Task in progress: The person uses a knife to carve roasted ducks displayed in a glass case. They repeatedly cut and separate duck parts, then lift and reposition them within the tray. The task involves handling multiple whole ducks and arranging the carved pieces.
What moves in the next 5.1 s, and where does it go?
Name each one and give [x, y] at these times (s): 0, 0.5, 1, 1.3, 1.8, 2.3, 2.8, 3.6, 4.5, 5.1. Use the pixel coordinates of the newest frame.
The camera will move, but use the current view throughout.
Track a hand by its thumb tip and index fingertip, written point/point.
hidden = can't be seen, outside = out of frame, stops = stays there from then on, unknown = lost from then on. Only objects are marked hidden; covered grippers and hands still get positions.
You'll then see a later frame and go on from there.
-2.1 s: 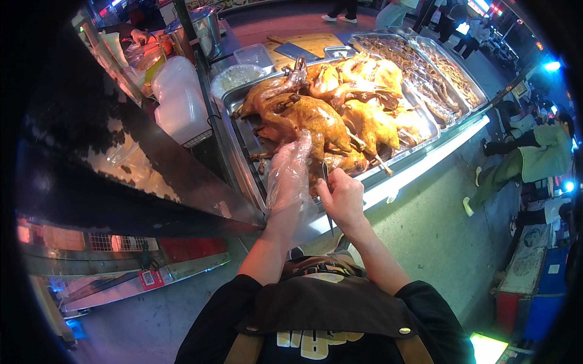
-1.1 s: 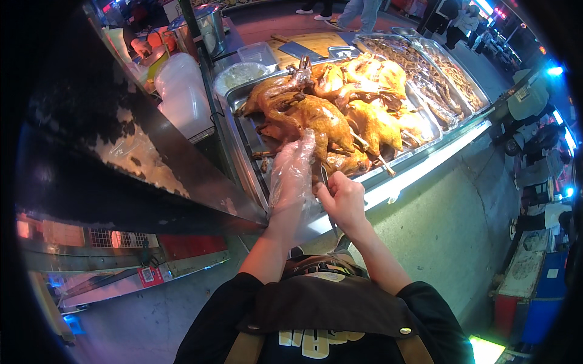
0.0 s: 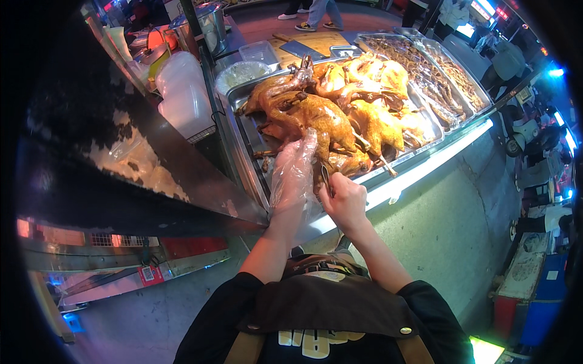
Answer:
metal tweezers with a pointed end: [329, 188] [328, 186] [328, 184] [329, 188] [343, 187] [349, 205] [342, 209] [330, 216] [287, 147] [286, 144]
left hand: [310, 136]/[319, 140] [309, 134]/[318, 139] [310, 136]/[317, 141] [309, 136]/[319, 144] [300, 139]/[306, 138] [325, 202]/[322, 187] [282, 269]/[283, 265] [292, 244]/[291, 238] [278, 265]/[278, 252] [276, 259]/[277, 248]
right hand: [321, 183]/[333, 189] [319, 179]/[332, 184] [319, 177]/[330, 183] [320, 184]/[332, 189] [337, 190]/[347, 192] [342, 206]/[346, 200] [293, 265]/[288, 257] [332, 224]/[329, 214] [302, 181]/[301, 178] [301, 174]/[302, 174]

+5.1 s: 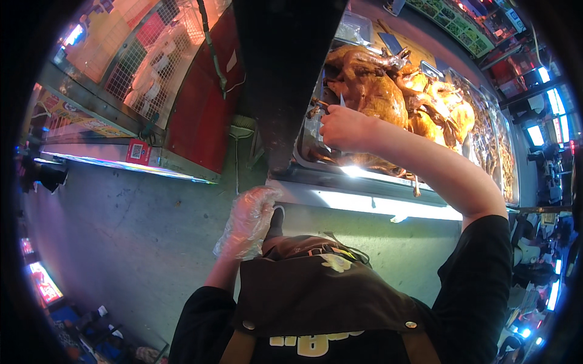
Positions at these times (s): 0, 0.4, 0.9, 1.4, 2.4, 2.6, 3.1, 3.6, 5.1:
metal tweezers with a pointed end: [342, 106] [339, 109] [338, 106] [337, 104] [335, 146] [330, 140] [324, 174] [319, 203] [350, 197]
left hand: [268, 202]/[276, 192] [266, 205]/[274, 193] [266, 203]/[273, 192] [267, 205]/[274, 193] [264, 206]/[270, 194] [264, 201]/[273, 192] [282, 200]/[289, 193] [287, 209]/[290, 208] [335, 140]/[339, 126]
right hand: [338, 141]/[339, 141] [336, 145]/[339, 145] [337, 142]/[341, 142] [335, 139]/[339, 141] [331, 137]/[332, 138] [326, 128]/[328, 129] [341, 128]/[337, 124] [324, 208]/[324, 198] [347, 185]/[353, 187]

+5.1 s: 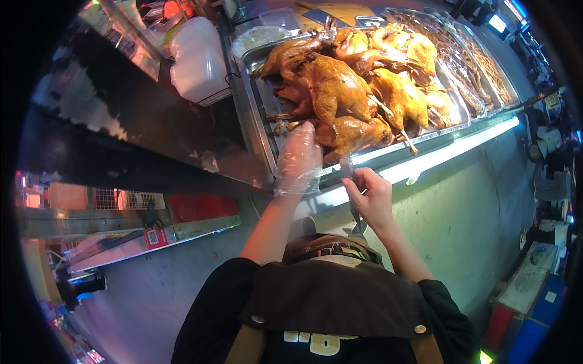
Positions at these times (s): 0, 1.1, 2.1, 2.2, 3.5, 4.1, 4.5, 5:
metal tweezers with a pointed end: [352, 189] [331, 181] [327, 179] [327, 179] [395, 171] [452, 201] [520, 173] hidden
left hand: [313, 142]/[309, 127] [318, 143]/[312, 116] [319, 140]/[314, 117] [319, 140]/[314, 118] [341, 151]/[338, 138] [443, 202]/[451, 190] [457, 182]/[457, 178] [458, 173]/[471, 148]
right hand: [342, 180]/[350, 178] [327, 164]/[341, 172] [327, 160]/[337, 168] [327, 160]/[337, 168] [390, 179]/[395, 165] [446, 203]/[452, 195] [515, 164]/[511, 172] unknown

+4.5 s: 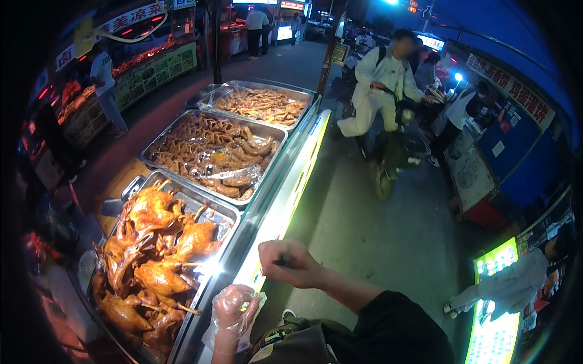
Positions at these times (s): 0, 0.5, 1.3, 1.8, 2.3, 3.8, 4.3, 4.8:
metal tweezers with a pointed end: [283, 261] hidden hidden hidden hidden [133, 240] [103, 258] [110, 259]
left hand: [258, 298]/[251, 299] [233, 311]/[217, 289] [173, 298]/[155, 284] [168, 306]/[154, 300] [90, 320]/[91, 318] [94, 290]/[92, 286] [91, 282]/[89, 283] [92, 284]/[91, 284]
right hand: [257, 272]/[270, 272] [436, 333]/[428, 305] [201, 297]/[226, 252] [153, 228]/[192, 200] [168, 235]/[173, 248] [131, 264]/[135, 253] [105, 258]/[105, 252] [112, 260]/[113, 253]

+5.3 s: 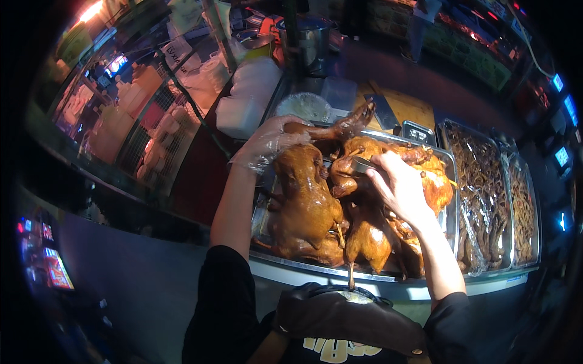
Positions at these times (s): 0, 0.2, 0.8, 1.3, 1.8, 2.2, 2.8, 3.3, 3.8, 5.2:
metal tweezers with a pointed end: [365, 166] [347, 163] [328, 159] [326, 160] [327, 159] [321, 161] [319, 162] [319, 159] [320, 157] [317, 161]
whole roasted duck: [305, 193] [303, 193] [303, 195] [303, 195] [301, 195] [299, 197] [300, 198] [296, 198] [293, 199] [291, 198]
left hand: [309, 136]/[306, 126] [300, 138]/[299, 126] [298, 140]/[301, 131] [296, 139]/[300, 132] [292, 140]/[293, 129] [287, 140]/[289, 128] [281, 140]/[286, 128] [278, 141]/[282, 127] [276, 143]/[282, 127] [272, 143]/[281, 127]
right hand: [370, 171]/[374, 163] [357, 171]/[361, 162] [340, 168]/[340, 166] [339, 168]/[337, 166] [337, 164]/[335, 160] [334, 164]/[331, 160] [333, 161]/[329, 159] [334, 160]/[327, 157] [337, 160]/[329, 155] [333, 164]/[326, 159]

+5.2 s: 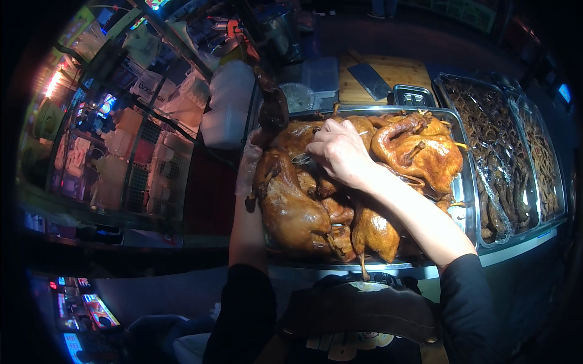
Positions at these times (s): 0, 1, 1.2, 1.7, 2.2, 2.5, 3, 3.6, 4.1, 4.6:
metal tweezers with a pointed end: [303, 157] [300, 156] [302, 153] [302, 160] [307, 147] [302, 149] [310, 148] [376, 138] [394, 153] [419, 154]
right hand: [320, 156]/[312, 152] [316, 154]/[310, 151] [318, 151]/[314, 148] [317, 159]/[316, 155] [322, 147]/[318, 145] [317, 145]/[311, 144] [326, 145]/[318, 141] [384, 145]/[384, 135] [400, 164]/[401, 152] [423, 169]/[425, 155]

